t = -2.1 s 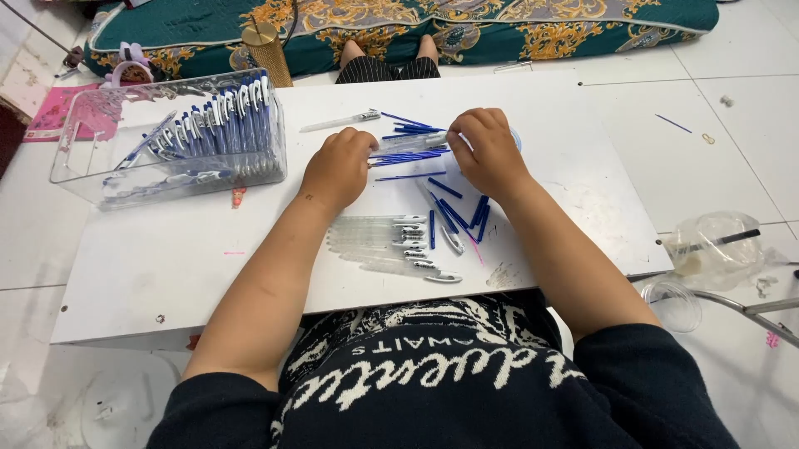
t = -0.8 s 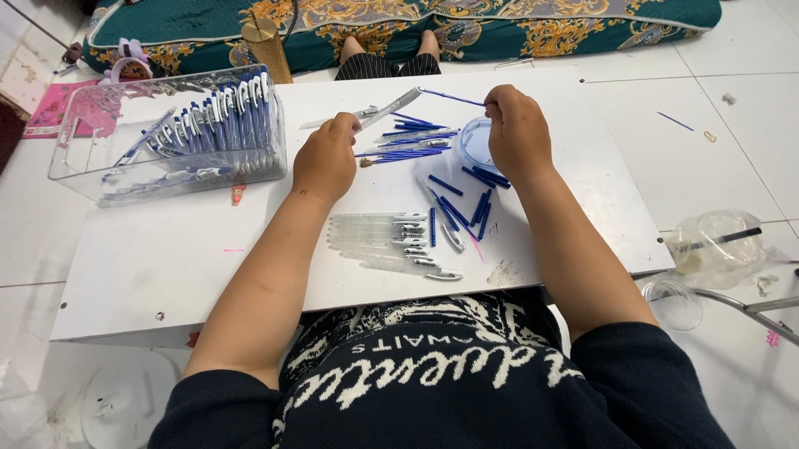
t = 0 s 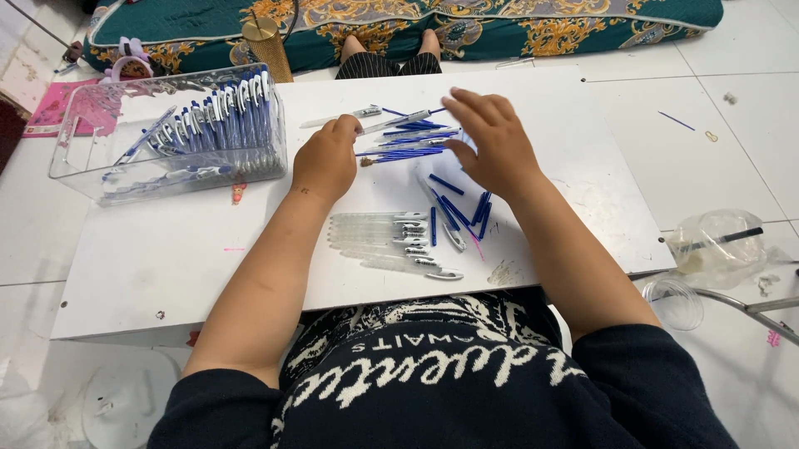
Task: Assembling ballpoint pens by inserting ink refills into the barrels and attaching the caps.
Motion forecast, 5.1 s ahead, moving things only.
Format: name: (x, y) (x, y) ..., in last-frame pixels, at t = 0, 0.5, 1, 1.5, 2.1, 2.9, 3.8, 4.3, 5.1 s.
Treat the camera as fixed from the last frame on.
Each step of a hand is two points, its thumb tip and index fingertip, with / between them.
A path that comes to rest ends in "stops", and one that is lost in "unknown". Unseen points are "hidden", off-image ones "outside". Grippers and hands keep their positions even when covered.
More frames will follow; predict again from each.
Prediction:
clear pen barrel with silver clip: (395, 122) (380, 98) (402, 119) (405, 126) (413, 137) (230, 61) hidden hidden hidden
clear pen barrel with silver clip: (378, 216) (378, 216) (378, 216) (378, 216) (378, 216) (378, 216) (378, 216) (393, 216) (399, 153)
short dark blue pen cap tube: (446, 183) (446, 183) (451, 116) (454, 117) hidden hidden hidden hidden hidden
left hand: (345, 135)/(353, 130) (348, 130)/(354, 126) (361, 135)/(368, 131) (361, 137)/(367, 133) (370, 141)/(379, 140) (228, 99)/(233, 100) (292, 109)/(294, 112) (396, 222)/(396, 204) (391, 154)/(391, 156)
right hand: (449, 139)/(441, 96) (443, 183)/(442, 167) (464, 121)/(458, 118) (472, 115)/(461, 113) (457, 129)/(448, 109) (510, 98)/(507, 100) (500, 115)/(503, 117) (481, 151)/(472, 140) (440, 147)/(431, 145)

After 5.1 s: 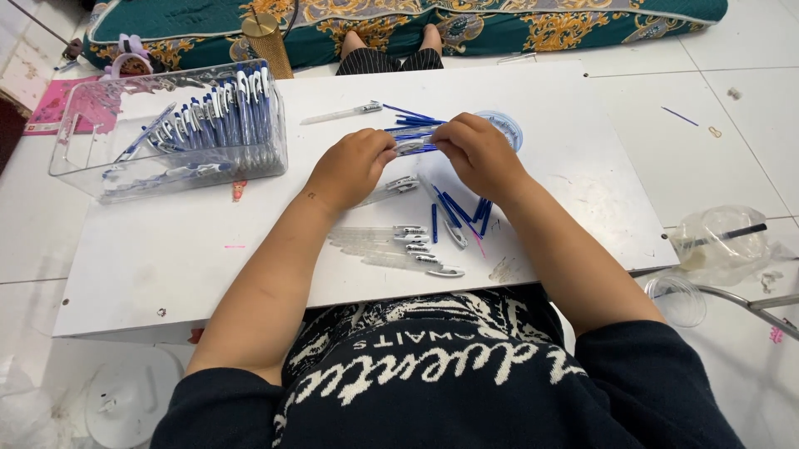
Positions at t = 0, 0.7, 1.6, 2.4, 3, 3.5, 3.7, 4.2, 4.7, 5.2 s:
clear pen barrel with silver clip: (399, 148) (407, 154) (383, 140) (380, 138) (380, 133) (397, 146) (385, 131) (390, 136) (403, 148) (402, 143)
thin blue ink refill: hidden hidden (418, 148) (416, 137) (420, 131) (419, 142) hidden hidden hidden hidden
left hand: (391, 149)/(392, 151) (400, 154)/(402, 159) (386, 144)/(384, 131) (376, 141)/(375, 134) (373, 136)/(374, 132) (385, 148)/(388, 139) (378, 138)/(379, 132) (387, 140)/(387, 131) (397, 148)/(403, 137) (395, 147)/(400, 136)
right hand: (441, 141)/(432, 140) (431, 149)/(423, 134) (446, 159)/(438, 147) (449, 161)/(446, 155) (462, 127)/(457, 128) (437, 139)/(433, 138) (454, 137)/(453, 120) (452, 151)/(448, 143) (436, 145)/(431, 139) (438, 138)/(436, 121)

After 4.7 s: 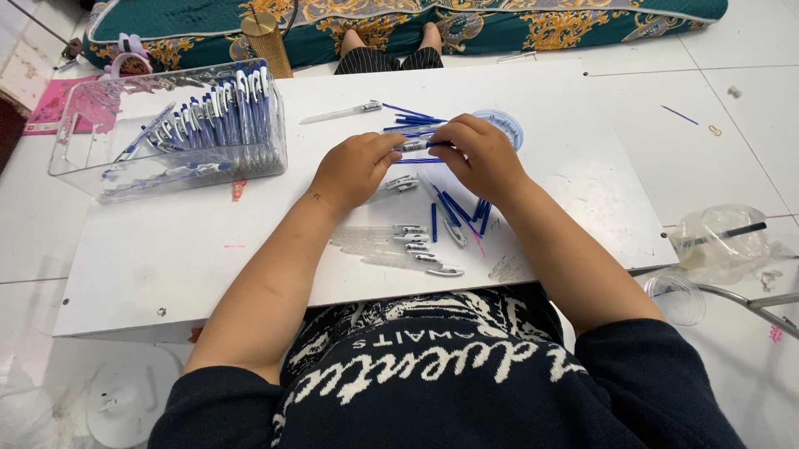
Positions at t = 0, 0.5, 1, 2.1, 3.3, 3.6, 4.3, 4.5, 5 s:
clear pen barrel with silver clip: (403, 147) (402, 142) (406, 149) (185, 55) hidden hidden hidden hidden hidden
clear pen barrel with silver clip: (387, 185) (387, 185) (387, 185) (387, 185) (387, 185) (387, 179) (390, 172) stops
short dark blue pen cap tube: (438, 143) (440, 134) (432, 145) (153, 17) hidden hidden hidden hidden hidden
left hand: (398, 147)/(404, 136) (396, 146)/(400, 135) (401, 152)/(403, 140) (202, 64)/(183, 51) (380, 164)/(372, 156) (380, 185)/(383, 172) (387, 183)/(383, 171) (389, 184)/(385, 172) (390, 177)/(388, 170)
right hand: (436, 144)/(431, 138) (439, 137)/(436, 119) (442, 144)/(435, 139) (473, 113)/(473, 94) (485, 133)/(486, 128) (495, 140)/(493, 132) (495, 137)/(490, 130) (504, 149)/(500, 140) (485, 128)/(482, 125)

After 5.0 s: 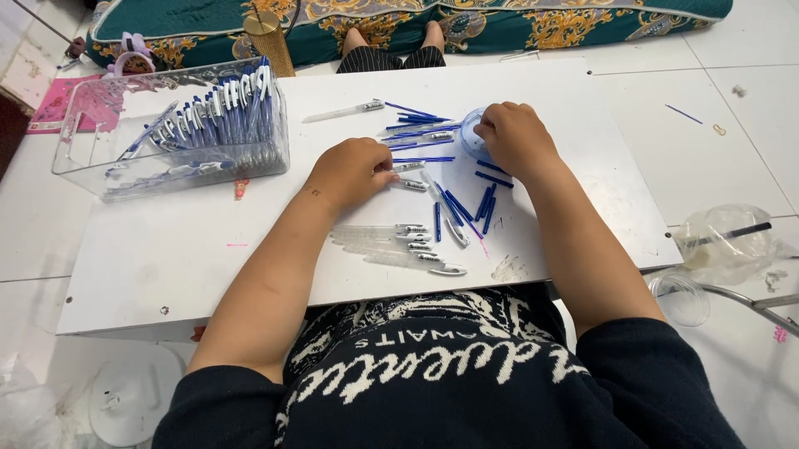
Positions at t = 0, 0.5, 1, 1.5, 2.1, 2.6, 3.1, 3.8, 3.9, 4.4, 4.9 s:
clear pen barrel with silver clip: (396, 168) (396, 166) (395, 162) (395, 163) (406, 150) (414, 158) (392, 147) (390, 148) (389, 147) (377, 129) (384, 139)
thin blue ink refill: (421, 158) (421, 158) (421, 158) (421, 158) (421, 158) (418, 160) (416, 162) (413, 164) (414, 163) (432, 120) (426, 131)
left hand: (391, 176)/(390, 169) (389, 170)/(389, 165) (391, 164)/(389, 160) (390, 162)/(389, 160) (394, 154)/(398, 151) (404, 160)/(408, 152) (386, 152)/(384, 143) (380, 151)/(378, 144) (379, 149)/(377, 145) (369, 133)/(369, 129) (375, 141)/(375, 133)
right hand: (486, 127)/(484, 124) (480, 139)/(476, 130) (484, 130)/(480, 124) (486, 122)/(482, 117) (449, 133)/(439, 127) (433, 147)/(423, 135) (447, 163)/(447, 156) (447, 167)/(447, 161) (448, 168)/(448, 164) (478, 116)/(471, 117) (464, 117)/(459, 118)

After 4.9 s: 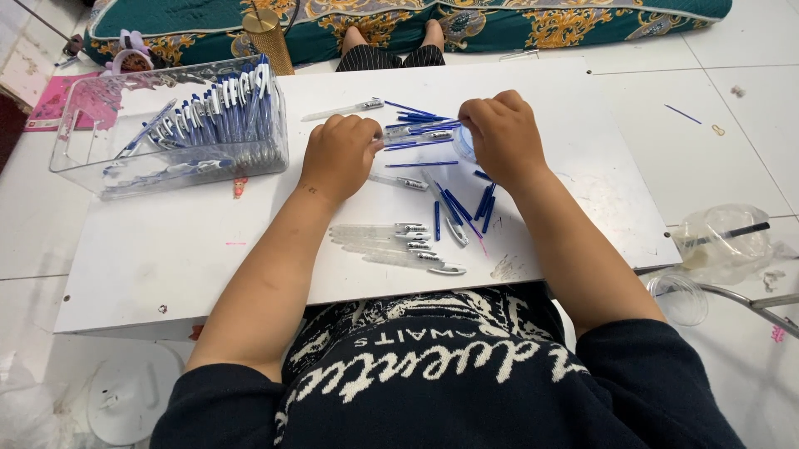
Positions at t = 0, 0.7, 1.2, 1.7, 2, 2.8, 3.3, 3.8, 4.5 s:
clear pen barrel with silver clip: (386, 136) (388, 136) (394, 143) (402, 143) (405, 150) (425, 159) (231, 56) (225, 83) hidden
short dark blue pen cap tube: hidden (494, 166) (458, 125) (435, 139) (436, 144) (314, 70) (215, 10) (221, 50) hidden
left hand: (376, 138)/(376, 131) (380, 146)/(378, 140) (388, 150)/(389, 140) (391, 150)/(395, 138) (397, 155)/(399, 143) (417, 167)/(416, 159) (243, 64)/(240, 60) (226, 92)/(221, 96) (390, 180)/(398, 173)
right hand: (466, 115)/(461, 116) (502, 164)/(506, 150) (471, 135)/(466, 126) (452, 138)/(445, 132) (450, 138)/(440, 135) (444, 135)/(428, 125) (518, 77)/(532, 57) (487, 112)/(487, 111) (481, 141)/(483, 133)

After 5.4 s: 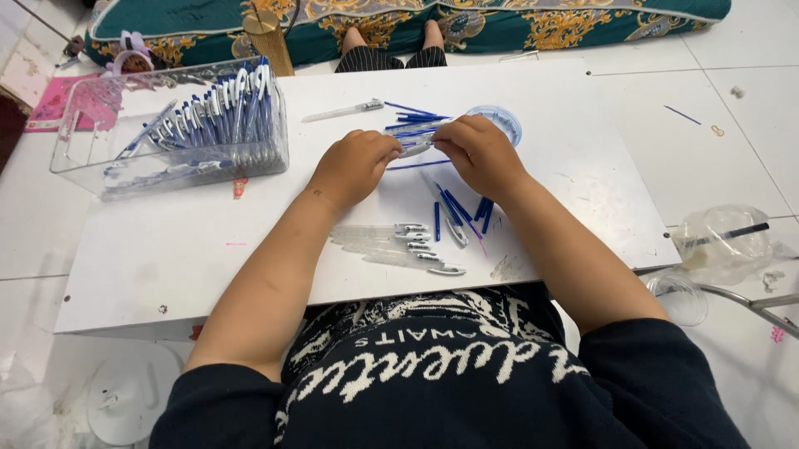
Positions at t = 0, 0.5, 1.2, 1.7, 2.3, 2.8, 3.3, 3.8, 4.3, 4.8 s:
clear pen barrel with silver clip: (404, 148) (408, 152) (382, 131) (390, 143) (383, 131) (406, 144) (414, 159) (412, 145) (350, 91) (236, 78)
thin blue ink refill: (418, 165) (418, 165) (429, 115) (424, 134) hidden hidden hidden hidden hidden hidden
short dark blue pen cap tube: (488, 179) (488, 179) (488, 179) (488, 179) (486, 179) (434, 136) (438, 136) (443, 137) (336, 89) (240, 47)
left hand: (394, 149)/(398, 149) (400, 151)/(400, 150) (371, 132)/(372, 132) (381, 143)/(382, 137) (377, 133)/(376, 133) (397, 147)/(396, 144) (410, 161)/(408, 153) (405, 150)/(403, 145) (346, 96)/(346, 94) (233, 86)/(228, 86)
right hand: (443, 139)/(434, 137) (435, 146)/(427, 136) (473, 119)/(469, 121) (457, 126)/(454, 125) (487, 178)/(477, 167) (452, 134)/(441, 133) (438, 147)/(426, 143) (448, 126)/(437, 102) (488, 96)/(504, 61) (468, 122)/(468, 119)

